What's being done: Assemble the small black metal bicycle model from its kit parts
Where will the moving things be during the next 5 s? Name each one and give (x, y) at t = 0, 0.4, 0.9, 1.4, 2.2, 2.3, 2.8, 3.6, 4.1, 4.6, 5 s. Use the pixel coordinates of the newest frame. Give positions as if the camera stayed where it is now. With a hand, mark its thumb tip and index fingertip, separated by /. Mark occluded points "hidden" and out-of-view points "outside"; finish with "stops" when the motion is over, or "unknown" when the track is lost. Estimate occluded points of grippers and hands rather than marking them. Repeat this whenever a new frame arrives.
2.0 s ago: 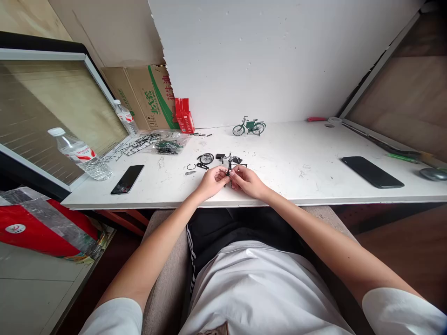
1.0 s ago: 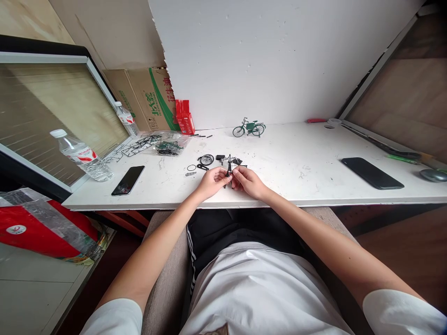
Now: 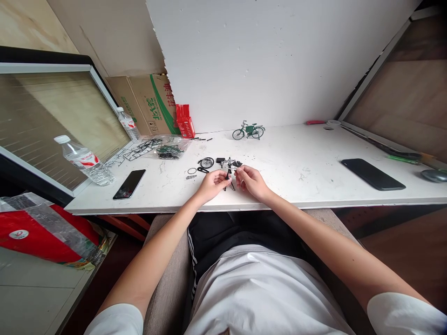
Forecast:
partly assembled black bicycle model: (230, 172) (230, 172) (229, 172) (229, 171) (223, 165) stops
left hand: (233, 180)/(230, 177) (234, 181)/(230, 177) (233, 181)/(229, 177) (231, 180)/(228, 177) (226, 174)/(223, 172) stops

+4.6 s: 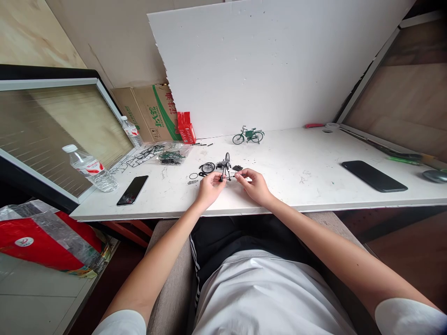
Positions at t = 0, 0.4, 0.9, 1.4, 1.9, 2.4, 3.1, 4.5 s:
right hand: (236, 175)/(236, 178) (236, 174)/(237, 180) (236, 173)/(242, 187) (237, 177)/(240, 183) (237, 173)/(241, 187) stops

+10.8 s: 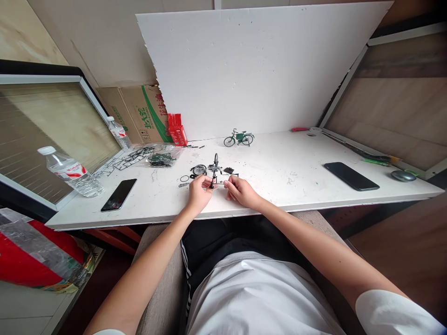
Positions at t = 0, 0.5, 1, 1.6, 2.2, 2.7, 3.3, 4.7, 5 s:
partly assembled black bicycle model: (214, 171) (215, 171) (215, 171) (215, 171) (216, 171) (217, 170) (205, 166) (201, 169) (201, 169)
small thin screwdriver: (221, 183) (222, 184) (222, 184) (222, 184) (221, 185) (222, 184) (221, 181) (220, 183) (228, 177)
left hand: (212, 186)/(214, 184) (213, 186)/(214, 184) (214, 185)/(214, 184) (215, 185)/(215, 183) (213, 185)/(214, 184) (214, 186)/(215, 185) (203, 170)/(202, 173) (212, 181)/(200, 177) (211, 179)/(202, 173)
right hand: (224, 181)/(229, 189) (224, 181)/(229, 189) (225, 180)/(229, 193) (226, 179)/(228, 191) (223, 182)/(224, 194) (223, 181)/(227, 197) (225, 178)/(225, 191) (224, 182)/(223, 193) (230, 174)/(230, 185)

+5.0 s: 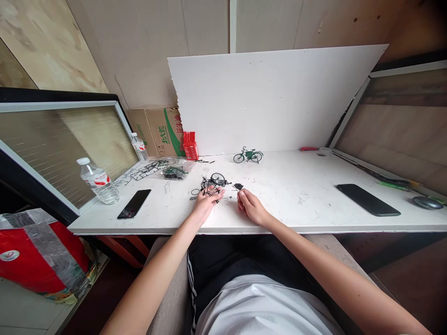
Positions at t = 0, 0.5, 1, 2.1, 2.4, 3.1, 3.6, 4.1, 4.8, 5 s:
partly assembled black bicycle model: (212, 184) (213, 184) (211, 184) (222, 189) (222, 190) (222, 191) (223, 194) stops
small thin screwdriver: (238, 194) (232, 187) (230, 189) (237, 187) stops
left hand: (222, 194)/(213, 188) (220, 193)/(209, 187) (220, 194)/(211, 187) (224, 194)/(221, 190) stops
right hand: (241, 191)/(239, 201) (232, 197)/(232, 196) (230, 196)/(231, 199) (238, 194)/(236, 193) (237, 198)/(233, 196) (234, 199)/(234, 196) (232, 192)/(237, 194) stops

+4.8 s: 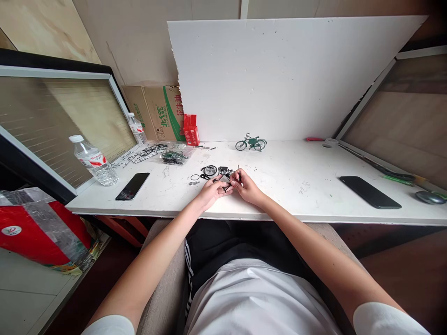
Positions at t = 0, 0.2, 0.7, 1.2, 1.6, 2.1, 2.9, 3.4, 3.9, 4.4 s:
left hand: (227, 184)/(225, 175) (227, 183)/(224, 176) (226, 182)/(223, 177) (225, 181)/(223, 178) (229, 184)/(229, 181) (222, 189)/(226, 187) (228, 186)/(233, 186) (230, 185)/(232, 182) stops

